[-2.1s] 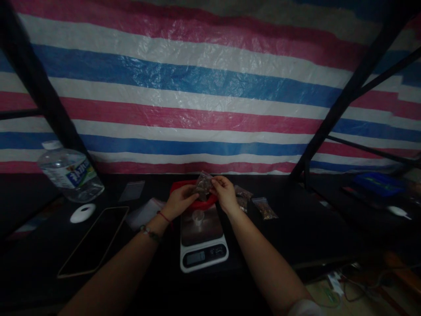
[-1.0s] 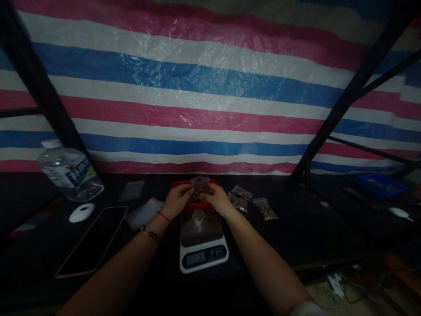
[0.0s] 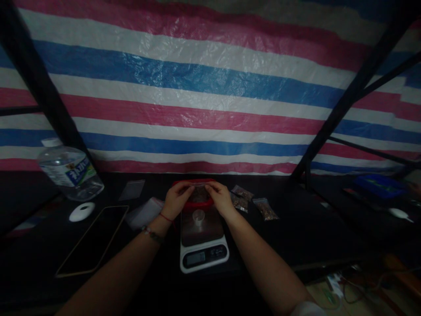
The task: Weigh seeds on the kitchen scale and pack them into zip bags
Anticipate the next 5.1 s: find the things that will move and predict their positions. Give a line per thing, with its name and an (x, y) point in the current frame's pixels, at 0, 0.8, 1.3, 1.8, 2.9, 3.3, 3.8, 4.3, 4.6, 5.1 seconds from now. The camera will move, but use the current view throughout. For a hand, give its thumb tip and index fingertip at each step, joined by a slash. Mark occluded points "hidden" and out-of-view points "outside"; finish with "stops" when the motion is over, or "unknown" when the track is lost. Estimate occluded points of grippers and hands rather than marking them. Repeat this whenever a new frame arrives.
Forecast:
zip bag filled with seeds: (199, 191) (200, 193) (199, 194) (199, 196) (255, 188) (259, 212) stops
empty clear zip bag: (145, 212) (145, 212) (145, 212) (145, 212) (145, 212) (145, 212) (155, 207) (157, 210) (184, 174) (204, 177)
left hand: (194, 186)/(193, 187) (193, 189)/(194, 190) (196, 191)/(196, 192) (197, 194)/(198, 194) (189, 192)/(191, 186) (178, 183)/(182, 180) (161, 214)/(153, 202) (150, 204)/(152, 204) (177, 185)/(185, 181) (202, 198)/(209, 190)
right hand: (206, 186)/(203, 187) (205, 188)/(204, 188) (202, 191)/(201, 193) (200, 194)/(199, 196) (259, 177)/(256, 179) (260, 199)/(257, 199) (227, 181)/(218, 173) (220, 191)/(212, 189) (211, 197)/(206, 195) (209, 192)/(203, 194)

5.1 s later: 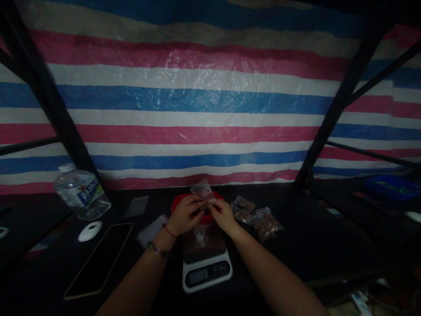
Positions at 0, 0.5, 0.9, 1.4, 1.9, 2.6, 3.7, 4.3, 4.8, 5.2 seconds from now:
empty clear zip bag: (203, 191) (208, 203) (205, 205) (205, 199) (200, 198) (201, 198) (176, 199) stops
left hand: (203, 212)/(209, 203) (203, 208)/(206, 205) (203, 208)/(204, 212) (201, 204)/(201, 207) (203, 207)/(205, 207) (191, 202)/(192, 190) (182, 202)/(178, 194) stops
right hand: (209, 205)/(204, 208) (207, 206)/(204, 211) (206, 208)/(205, 211) (208, 203)/(209, 208) (209, 205)/(201, 199) (207, 205)/(205, 195) (191, 213)/(187, 204) (193, 210)/(187, 210) (202, 215)/(196, 211) (202, 212)/(194, 210)

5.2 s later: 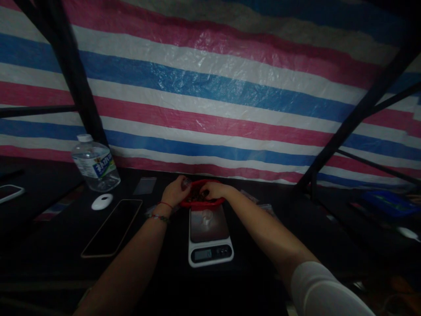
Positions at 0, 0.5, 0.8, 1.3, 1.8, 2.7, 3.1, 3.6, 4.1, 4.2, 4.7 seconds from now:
empty clear zip bag: (185, 183) (189, 186) (189, 187) (188, 186) (205, 209) (205, 206) (194, 189) (186, 186) (197, 192) (197, 193) (204, 205)
left hand: (191, 186)/(188, 180) (195, 193)/(192, 178) (197, 194)/(193, 182) (194, 191)/(192, 184) (208, 223)/(211, 208) (207, 220)/(208, 205) (201, 195)/(198, 185) (191, 190)/(187, 186) (202, 198)/(204, 191) (202, 200)/(204, 193) (209, 217)/(210, 205)
right hand: (207, 199)/(199, 197) (206, 198)/(199, 197) (205, 197)/(200, 196) (205, 192)/(201, 192) (204, 199)/(198, 196) (203, 196)/(199, 196) (229, 184)/(222, 176) (231, 190)/(224, 184) (232, 189)/(225, 182) (231, 190)/(226, 186) (221, 193)/(224, 202)

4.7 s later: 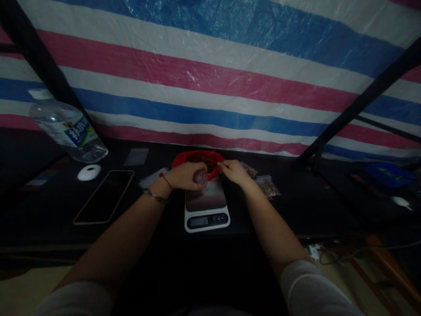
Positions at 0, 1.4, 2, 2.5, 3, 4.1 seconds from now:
empty clear zip bag: (199, 176) (197, 174) (200, 176) (186, 163) (185, 166) (181, 151)
left hand: (204, 188)/(205, 176) (205, 182)/(203, 173) (208, 188)/(207, 175) (189, 169)/(192, 162) (190, 172)/(195, 167) (191, 157)/(180, 139)
right hand: (218, 164)/(221, 173) (224, 157)/(218, 159) (223, 158)/(219, 160) (220, 166)/(210, 157) (222, 171)/(221, 173) (219, 162)/(211, 161)

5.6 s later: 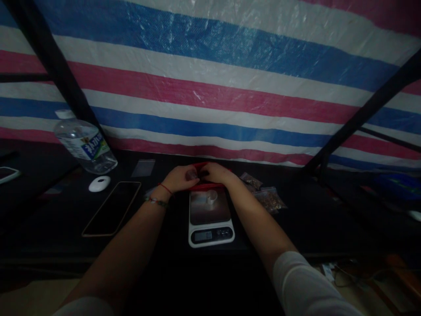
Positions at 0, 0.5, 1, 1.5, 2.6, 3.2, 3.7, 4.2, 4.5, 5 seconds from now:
empty clear zip bag: (191, 175) (194, 184) (191, 213) (190, 204) (202, 186) (206, 174) (191, 162) (192, 171) stops
left hand: (199, 180)/(197, 177) (205, 197)/(204, 189) (195, 230)/(196, 212) (194, 219)/(192, 209) (210, 196)/(202, 171) (192, 181)/(189, 170) (199, 169)/(197, 155) (196, 177)/(197, 163) stops

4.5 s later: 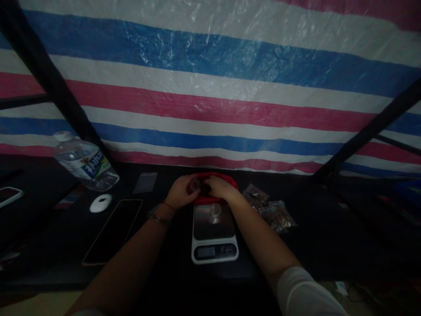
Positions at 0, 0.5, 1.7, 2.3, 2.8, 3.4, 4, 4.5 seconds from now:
pinch of brown seeds: (205, 189) (207, 187) (215, 207) (214, 208) stops
right hand: (206, 192)/(201, 187) (210, 187)/(205, 187) (213, 210)/(210, 210) (214, 211)/(210, 211) (222, 205)/(217, 203) (225, 212)/(220, 201) (222, 203)/(218, 204) (212, 212)/(208, 213)

